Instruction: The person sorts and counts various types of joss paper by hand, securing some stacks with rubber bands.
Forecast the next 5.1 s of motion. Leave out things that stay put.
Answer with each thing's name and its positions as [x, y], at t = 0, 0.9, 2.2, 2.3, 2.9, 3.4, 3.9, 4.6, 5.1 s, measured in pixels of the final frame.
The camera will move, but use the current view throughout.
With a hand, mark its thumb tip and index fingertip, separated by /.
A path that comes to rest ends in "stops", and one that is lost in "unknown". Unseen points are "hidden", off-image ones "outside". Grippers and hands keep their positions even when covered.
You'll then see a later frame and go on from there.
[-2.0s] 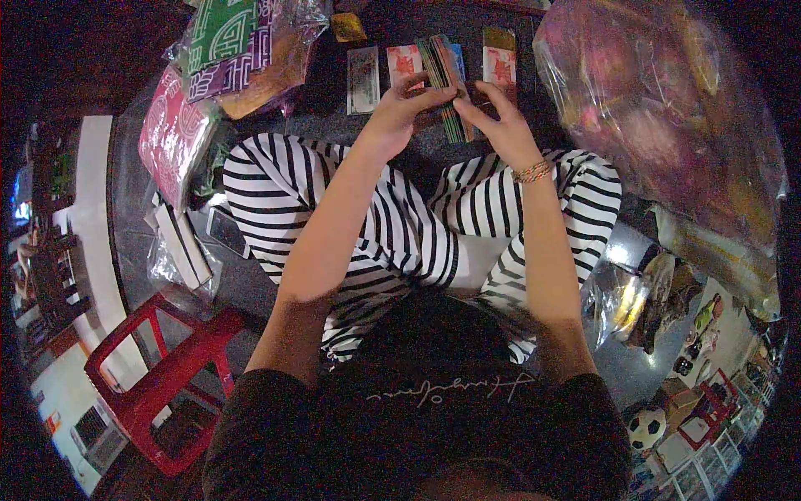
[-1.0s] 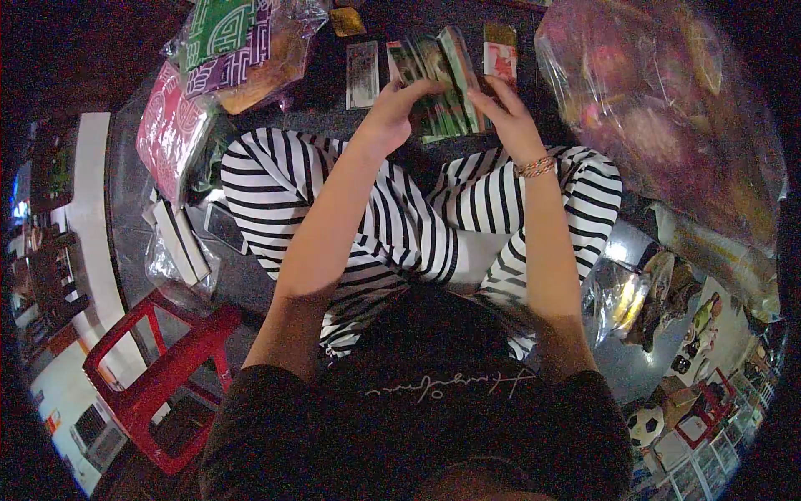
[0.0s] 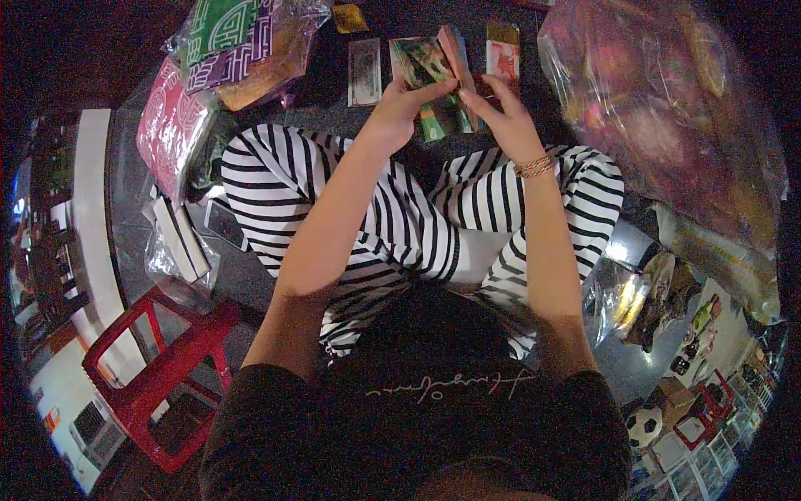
green joss paper stack: [428, 85] [435, 94] [452, 115] [454, 115] [442, 134] stops
orange-red joss paper stack: [457, 70] [473, 85] [524, 76] [532, 74] [460, 70] [451, 77] [452, 77] [446, 77] [436, 78]
left hand: [447, 86]/[450, 73] [427, 82]/[430, 75] [449, 98]/[456, 94] [447, 96]/[458, 90] [472, 87]/[471, 78] [445, 70]/[454, 71] [453, 72]/[460, 72] [446, 73]/[452, 70] [441, 68]/[450, 70]
right hand: [468, 100]/[482, 80] [475, 97]/[499, 83] [524, 83]/[522, 83] [532, 82]/[530, 82] [461, 107]/[484, 77] [470, 93]/[477, 77] [476, 93]/[483, 80] [469, 97]/[485, 78] [459, 99]/[482, 74]

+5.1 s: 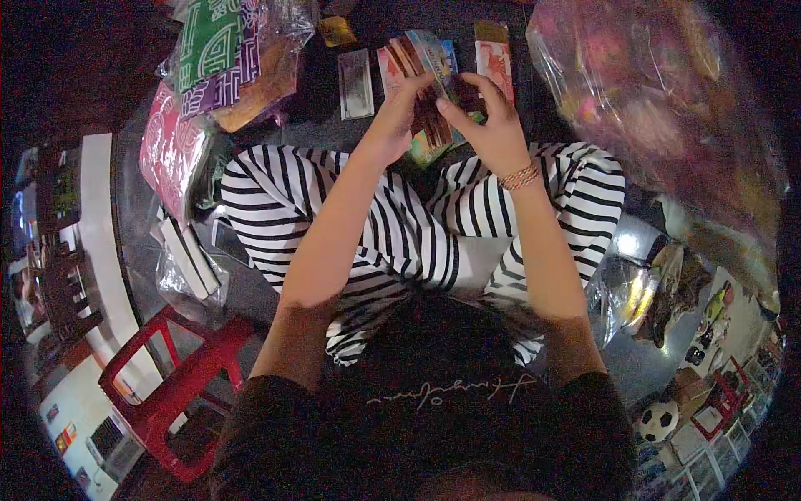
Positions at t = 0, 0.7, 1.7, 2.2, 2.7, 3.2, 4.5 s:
left hand: [425, 77]/[436, 78] [435, 83]/[439, 75] [437, 88]/[441, 76] [419, 85]/[428, 79] [440, 91]/[442, 77] [425, 86]/[434, 79] [429, 84]/[434, 74]
right hand: [444, 108]/[467, 79] [453, 105]/[473, 78] [455, 105]/[471, 78] [455, 116]/[462, 83] [455, 109]/[470, 81] [460, 117]/[457, 89] [471, 110]/[456, 89]

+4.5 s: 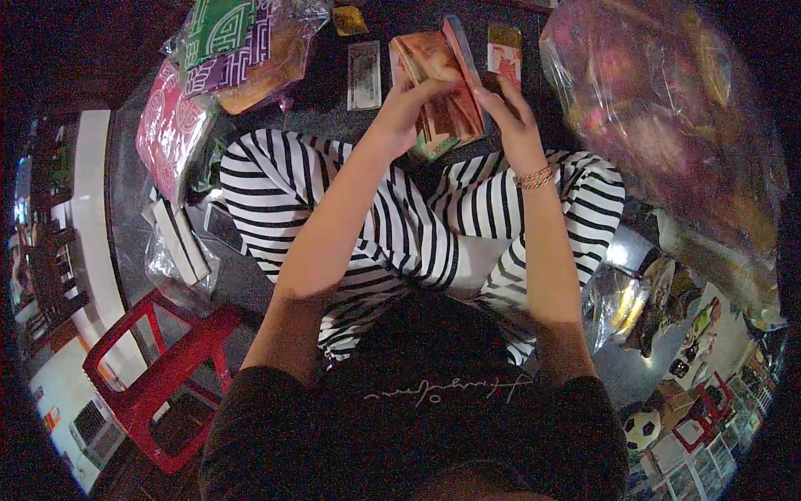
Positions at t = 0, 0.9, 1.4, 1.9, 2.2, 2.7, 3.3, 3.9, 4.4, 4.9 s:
left hand: [445, 81]/[450, 72] [460, 90]/[435, 65] [456, 83]/[455, 72] [445, 84]/[448, 74] [440, 81]/[444, 74] [444, 91]/[447, 75] [435, 78]/[439, 69] [448, 76]/[450, 69] [456, 81]/[455, 69] [439, 80]/[447, 71]

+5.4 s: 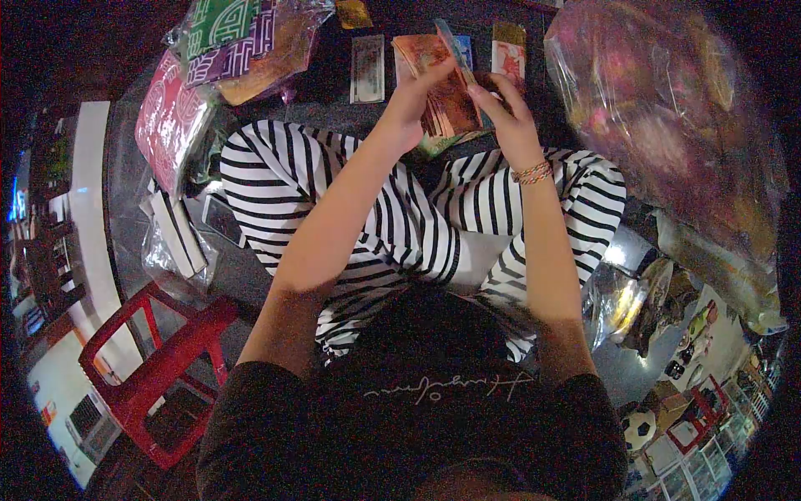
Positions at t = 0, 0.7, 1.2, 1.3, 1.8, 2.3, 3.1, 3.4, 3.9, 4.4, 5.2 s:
blue-green 500000 joss paper stack: [459, 63] [461, 58] [461, 58] [462, 58] [462, 54] [461, 58] [461, 63] [463, 62] [463, 62] [462, 62] [483, 64]
left hand: [447, 66]/[452, 61] [458, 76]/[460, 69] [459, 77]/[460, 67] [459, 76]/[460, 68] [461, 78]/[460, 66] [455, 75]/[457, 67] [436, 70]/[445, 64] [448, 83]/[432, 59] [462, 82]/[460, 64] [459, 86]/[455, 69] [452, 74]/[444, 63]

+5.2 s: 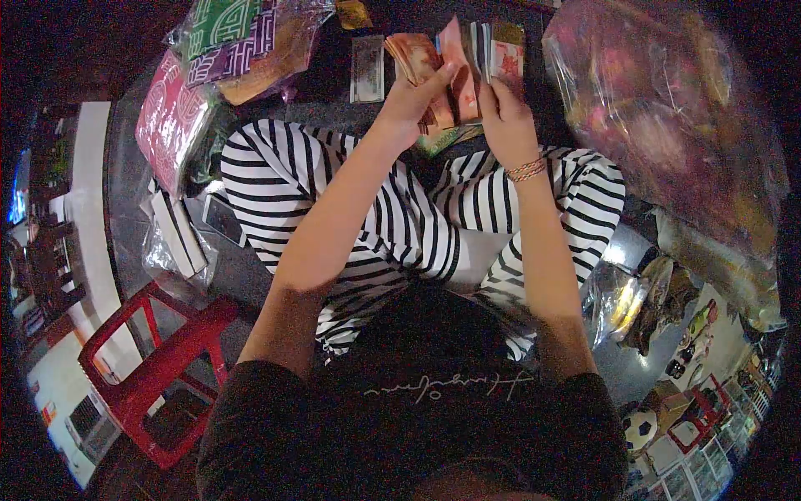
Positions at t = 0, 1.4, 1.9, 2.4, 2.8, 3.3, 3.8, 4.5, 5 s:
orange-red joss paper stack: [434, 78] [414, 3] stops
blue-green 500000 joss paper stack: [482, 63] [499, 58] [431, 74] [465, 94] [462, 94] [460, 96] [463, 97] [467, 93] [467, 103]
left hand: [451, 73]/[443, 63] [429, 12]/[446, 17] [443, 64]/[453, 61] [482, 106]/[481, 92] [479, 97]/[478, 80] [478, 96]/[482, 87] [483, 87]/[488, 82] [483, 85]/[493, 87] [481, 104]/[488, 101]
right hand: [477, 95]/[486, 83] [506, 83]/[519, 78] [465, 90]/[481, 66] [483, 82]/[501, 67] [481, 80]/[499, 57] [492, 86]/[494, 77] [507, 76]/[517, 75] [513, 71]/[520, 74] [484, 88]/[493, 81]

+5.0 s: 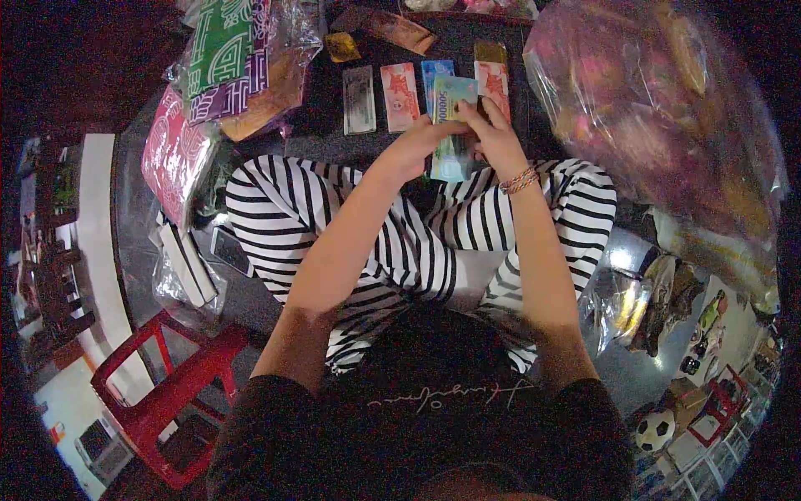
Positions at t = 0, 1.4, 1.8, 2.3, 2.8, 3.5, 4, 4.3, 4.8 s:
green joss paper stack: [437, 152] [437, 152] [437, 152] [437, 152] [446, 140] [449, 154] [454, 150] stops
blue-green 500000 joss paper stack: [454, 127] [444, 103] [475, 35] [479, 23] [484, 31] stops
left hand: [464, 128]/[471, 124] [412, 98]/[403, 94] [410, 89]/[398, 93] [443, 105]/[438, 98] [421, 147]/[408, 128] [419, 167]/[422, 137] [416, 169]/[420, 139] [426, 166]/[422, 135] [456, 133]/[446, 114]
right hand: [467, 112]/[475, 103] [478, 109]/[486, 96] [502, 44]/[502, 35] [505, 24]/[511, 20] [470, 122]/[470, 121] [464, 135]/[472, 137] [482, 114]/[487, 110] [484, 105]/[495, 103] [471, 110]/[514, 94]

